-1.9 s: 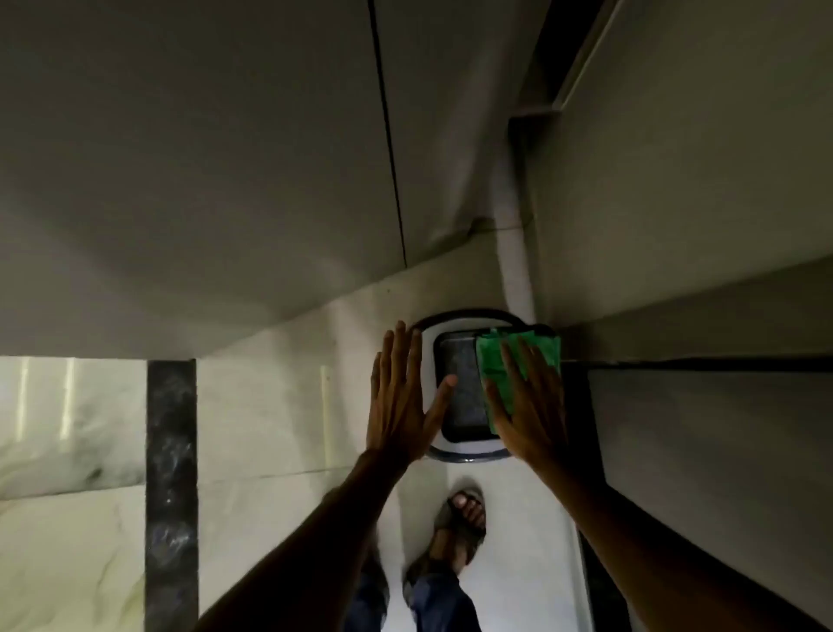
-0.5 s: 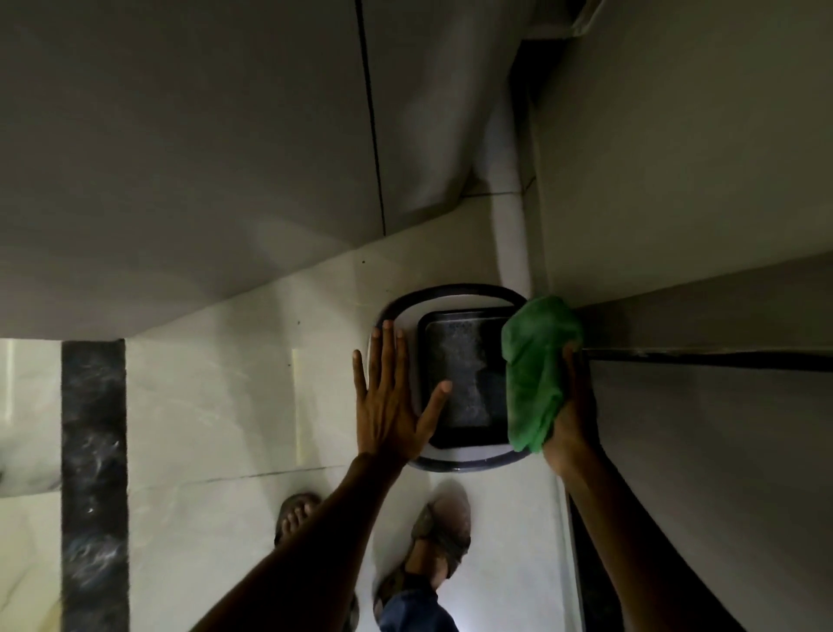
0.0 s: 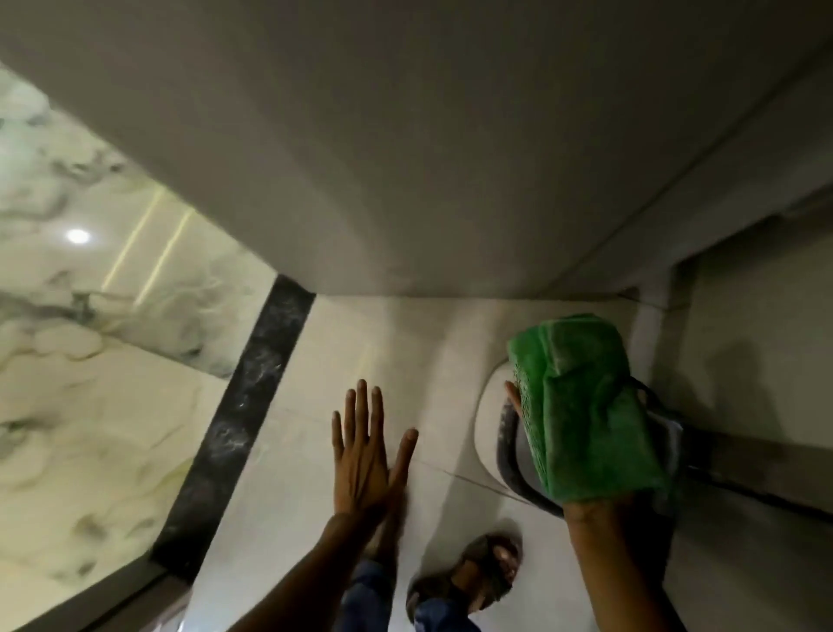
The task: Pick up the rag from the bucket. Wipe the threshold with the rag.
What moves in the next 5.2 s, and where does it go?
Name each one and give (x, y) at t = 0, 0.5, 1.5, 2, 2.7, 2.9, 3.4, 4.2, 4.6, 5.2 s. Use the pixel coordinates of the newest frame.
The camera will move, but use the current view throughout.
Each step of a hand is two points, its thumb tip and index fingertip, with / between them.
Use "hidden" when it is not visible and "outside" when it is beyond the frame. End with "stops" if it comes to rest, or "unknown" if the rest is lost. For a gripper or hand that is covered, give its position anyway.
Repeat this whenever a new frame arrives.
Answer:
green rag: (492, 443) (230, 419) (191, 515) (191, 511) (197, 481) (205, 455) (236, 379) (268, 329) (238, 385) (197, 480)

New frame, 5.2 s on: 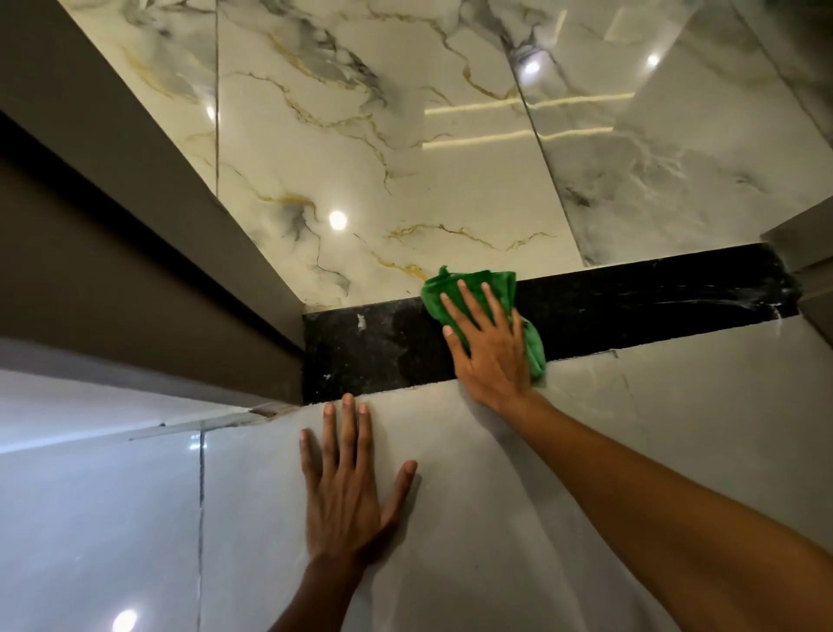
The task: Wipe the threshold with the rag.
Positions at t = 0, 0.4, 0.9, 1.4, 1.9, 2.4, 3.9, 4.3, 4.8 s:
green rag: (479, 319) (425, 325) (590, 308) (752, 300) (771, 307) (653, 318) (504, 315) (563, 306) (639, 289)
left hand: (406, 463)/(358, 406) (433, 461)/(387, 406) (502, 445)/(463, 386) (510, 429)/(466, 373) (514, 434)/(468, 374) (513, 431)/(471, 377) (486, 435)/(437, 378) (519, 426)/(482, 367) (527, 431)/(493, 371)
right hand: (451, 327)/(450, 290) (407, 356)/(392, 319) (566, 314)/(565, 280) (720, 289)/(741, 265) (735, 292)/(762, 279) (621, 318)/(636, 287) (480, 332)/(473, 294) (539, 318)/(538, 281) (613, 286)/(619, 257)

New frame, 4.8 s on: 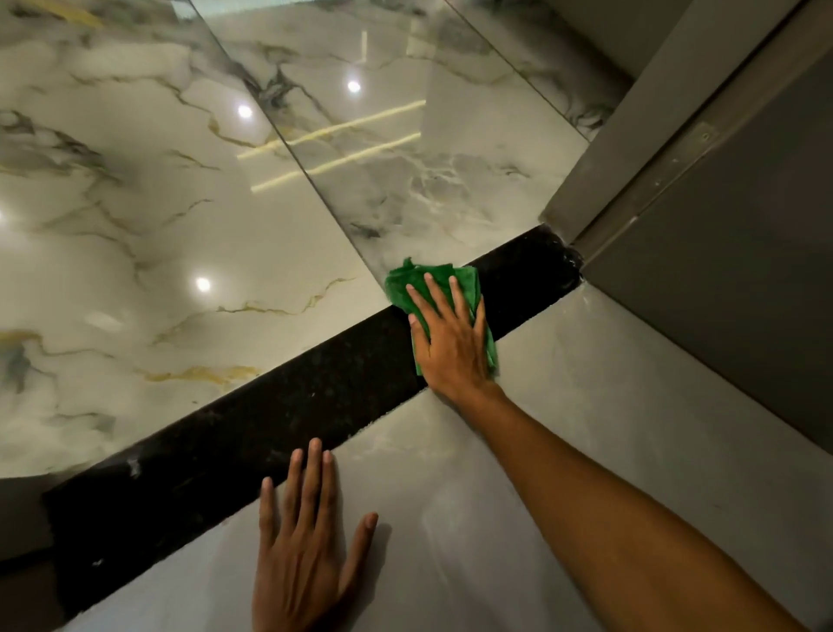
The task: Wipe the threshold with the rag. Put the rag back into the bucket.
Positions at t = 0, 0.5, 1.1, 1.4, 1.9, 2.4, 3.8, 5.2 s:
green rag: (441, 310) (559, 267) (562, 282) (570, 296) (488, 302) (363, 351) (284, 449) hidden
left hand: (371, 510)/(322, 454) (382, 490)/(330, 439) (372, 501)/(328, 448) (370, 505)/(329, 448) (366, 508)/(326, 451) (330, 536)/(281, 481) (282, 577)/(182, 548) unknown
right hand: (415, 316)/(415, 284) (538, 266)/(552, 245) (543, 281)/(563, 261) (541, 295)/(567, 280) (460, 314)/(471, 279) (339, 375)/(335, 334) (290, 489)/(249, 467) unknown

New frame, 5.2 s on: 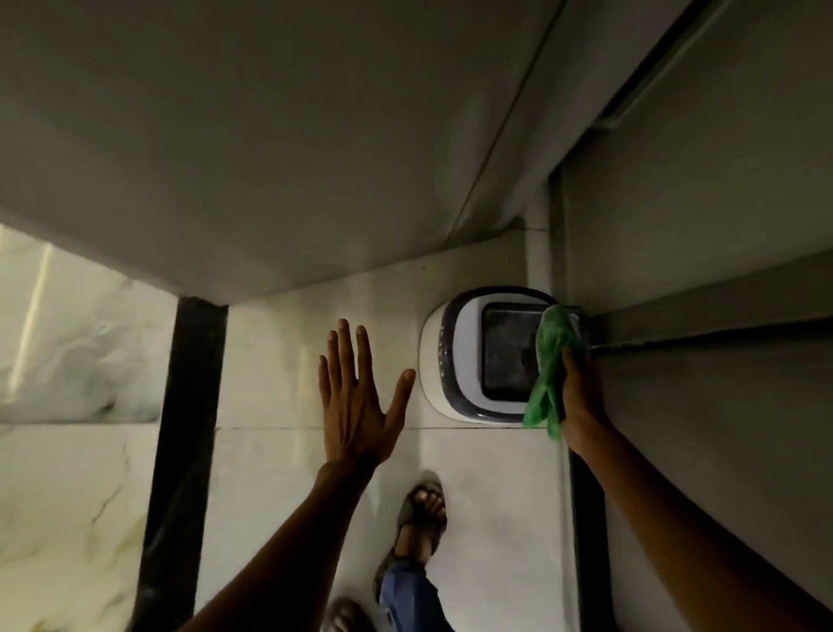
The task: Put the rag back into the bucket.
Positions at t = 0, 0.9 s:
green rag: (553, 365) (557, 345)
left hand: (406, 373)/(356, 327) (501, 346)/(473, 309)
right hand: (564, 347)/(565, 347) (535, 353)/(544, 329)

